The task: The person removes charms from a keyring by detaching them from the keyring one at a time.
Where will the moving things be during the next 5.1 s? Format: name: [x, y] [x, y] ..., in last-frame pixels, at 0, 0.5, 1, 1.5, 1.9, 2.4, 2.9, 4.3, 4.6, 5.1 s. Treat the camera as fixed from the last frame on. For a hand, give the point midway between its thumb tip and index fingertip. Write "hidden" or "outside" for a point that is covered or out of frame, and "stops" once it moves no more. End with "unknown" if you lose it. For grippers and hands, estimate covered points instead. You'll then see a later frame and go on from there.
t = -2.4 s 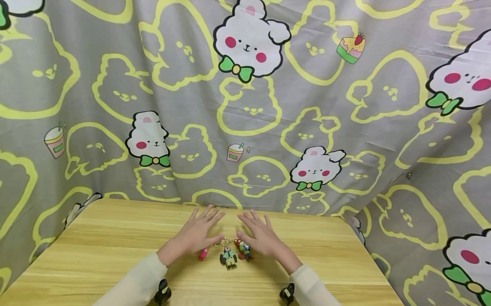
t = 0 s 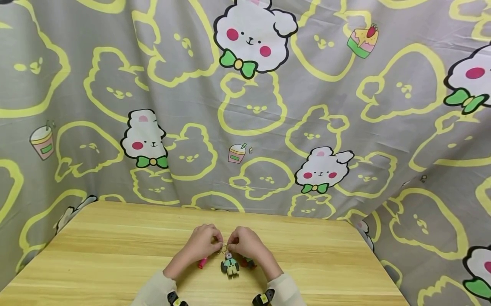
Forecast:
pink charm with gold keyring: [203, 263] [204, 260] [218, 252] [225, 252] [226, 253] [222, 240] [224, 233] [221, 246] [220, 241] [224, 240]
gray figure charm in teal shirt: [229, 265] [230, 265] [231, 266] [231, 266] [232, 266] [228, 244] [225, 243] [227, 249] [227, 243] [230, 244]
orange fox charm in green shirt: [247, 261] [248, 258] [246, 255] [243, 251] [240, 246] [241, 243] [240, 240] [240, 244] [240, 245] [245, 243]
left hand: [221, 247] [225, 243] [227, 234] [230, 232] [232, 233] [233, 229] [231, 218] [231, 221] [229, 218] [234, 218]
right hand: [228, 251] [231, 245] [234, 237] [232, 231] [233, 229] [234, 223] [236, 219] [234, 223] [233, 223] [237, 220]

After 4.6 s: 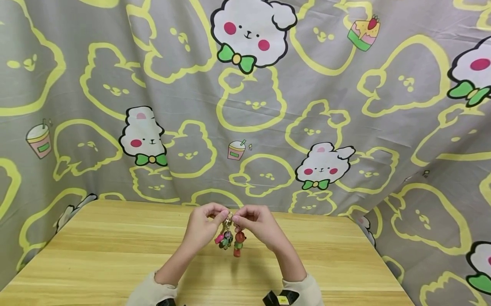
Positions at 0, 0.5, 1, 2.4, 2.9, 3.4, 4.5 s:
pink charm with gold keyring: [219, 239] [223, 237] [228, 249] stops

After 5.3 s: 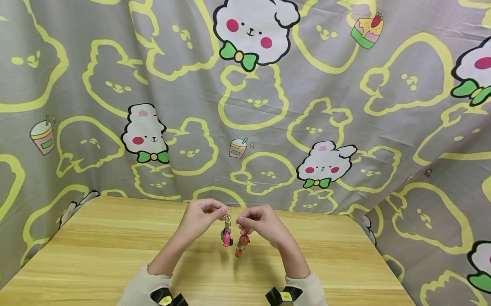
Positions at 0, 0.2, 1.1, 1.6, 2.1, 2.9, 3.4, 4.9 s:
orange fox charm in green shirt: [242, 245] [244, 248] [252, 259] [248, 252] [246, 250] stops
right hand: [237, 224] [239, 227] [246, 239] [246, 227] stops

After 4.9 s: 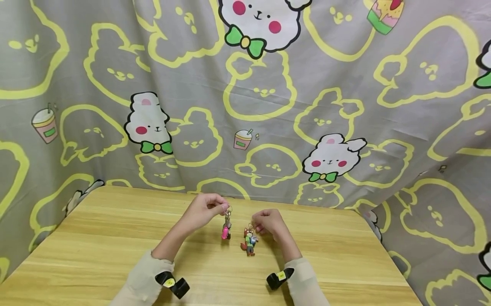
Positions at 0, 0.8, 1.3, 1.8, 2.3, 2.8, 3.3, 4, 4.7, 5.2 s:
pink charm with gold keyring: [225, 233] [228, 233] [227, 231] [228, 234] [234, 231] [236, 228] [233, 229] [235, 226] [229, 232] [226, 231]
gray figure charm in teal shirt: [227, 229] [230, 231] [233, 231] [241, 226] stops
right hand: [253, 220] [227, 218] [229, 218] [234, 211] [237, 208] [238, 207] [234, 209] [237, 207] stops

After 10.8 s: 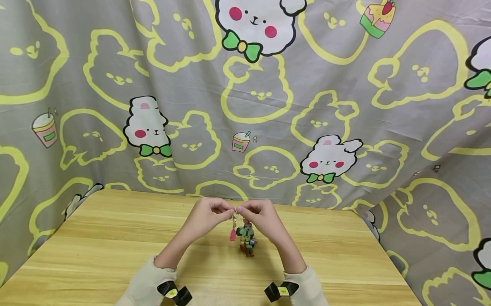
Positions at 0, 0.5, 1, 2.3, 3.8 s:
pink charm with gold keyring: [232, 235] [232, 232] [232, 231] [227, 227] [221, 223]
gray figure charm in teal shirt: [245, 232] [245, 231] [246, 230] [244, 234] [233, 246]
left hand: [234, 215] [233, 211] [232, 211] [227, 206] [220, 200]
right hand: [236, 212] [236, 211] [237, 211] [237, 215] [226, 228]

